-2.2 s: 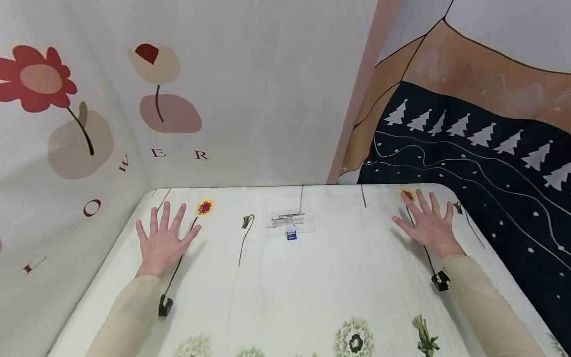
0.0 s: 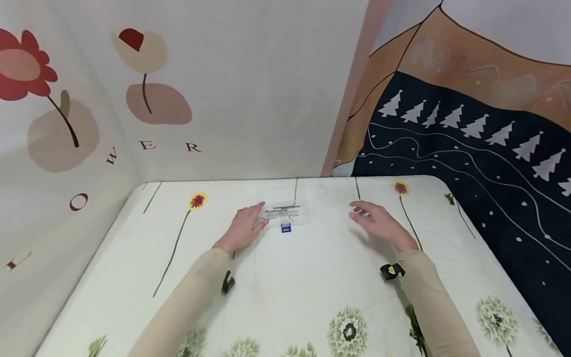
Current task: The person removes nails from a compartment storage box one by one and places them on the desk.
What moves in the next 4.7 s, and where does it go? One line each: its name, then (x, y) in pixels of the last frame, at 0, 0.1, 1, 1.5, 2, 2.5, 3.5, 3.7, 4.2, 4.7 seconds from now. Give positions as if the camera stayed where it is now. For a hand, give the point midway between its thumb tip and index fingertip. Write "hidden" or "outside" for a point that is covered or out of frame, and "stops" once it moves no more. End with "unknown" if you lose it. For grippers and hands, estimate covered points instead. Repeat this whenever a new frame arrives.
clear plastic storage box with blue latch: (285, 211) (285, 211) (274, 233) (275, 235) (274, 235) (275, 235) hidden hidden hidden hidden
left hand: (257, 212) (257, 213) (245, 235) stops
right hand: (343, 210) (341, 210) (335, 209) (306, 220) (287, 221) (276, 231) (269, 234) stops

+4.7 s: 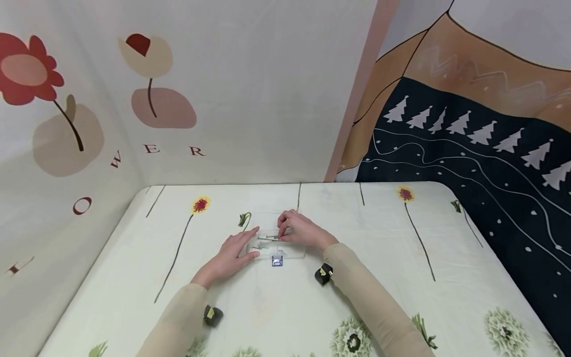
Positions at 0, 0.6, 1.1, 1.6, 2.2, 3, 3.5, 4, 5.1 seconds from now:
thin metal nail: hidden (271, 237) (271, 236) (272, 235) (280, 228) (296, 221) (311, 217) (327, 216) (345, 217)
right hand: (272, 241) (273, 241) (272, 240) (273, 234) (283, 228) (299, 221) (313, 218) (328, 217) (347, 217)

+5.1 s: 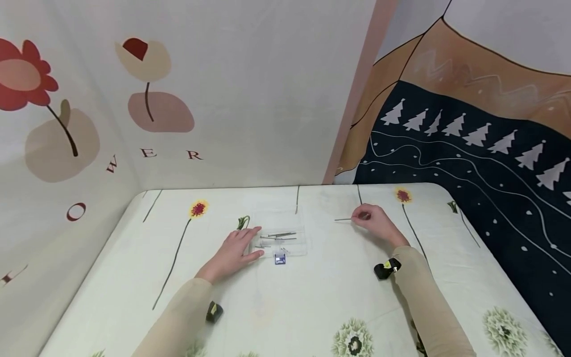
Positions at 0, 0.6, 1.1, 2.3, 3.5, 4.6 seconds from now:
right hand: (345, 220) (347, 218) (347, 211) (329, 211) (289, 220) (271, 235)

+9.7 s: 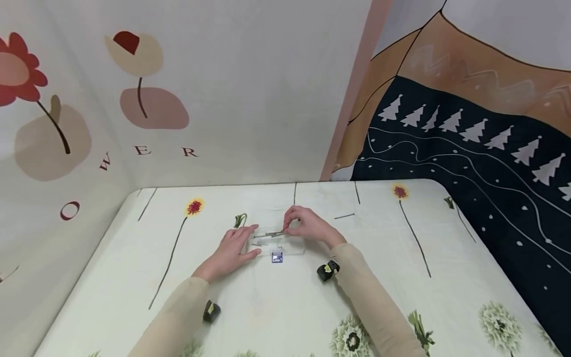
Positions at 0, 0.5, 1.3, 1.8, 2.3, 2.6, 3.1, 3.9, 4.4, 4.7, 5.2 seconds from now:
thin metal nail: (285, 231) (295, 228) (312, 225) (325, 224) (338, 218) stops
right hand: (277, 232) (285, 230) (300, 227) (313, 225) (327, 221) (331, 220) (329, 219) (328, 220) (330, 215) (328, 216) (314, 221)

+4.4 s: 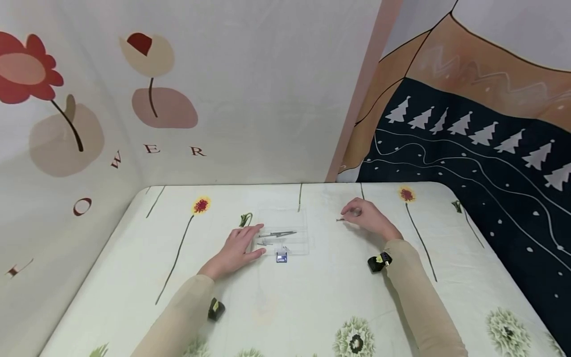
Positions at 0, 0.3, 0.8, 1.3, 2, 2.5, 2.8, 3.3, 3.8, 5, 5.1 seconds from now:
right hand: (336, 216) (333, 217) (319, 221) (300, 224) (283, 229) (276, 234) stops

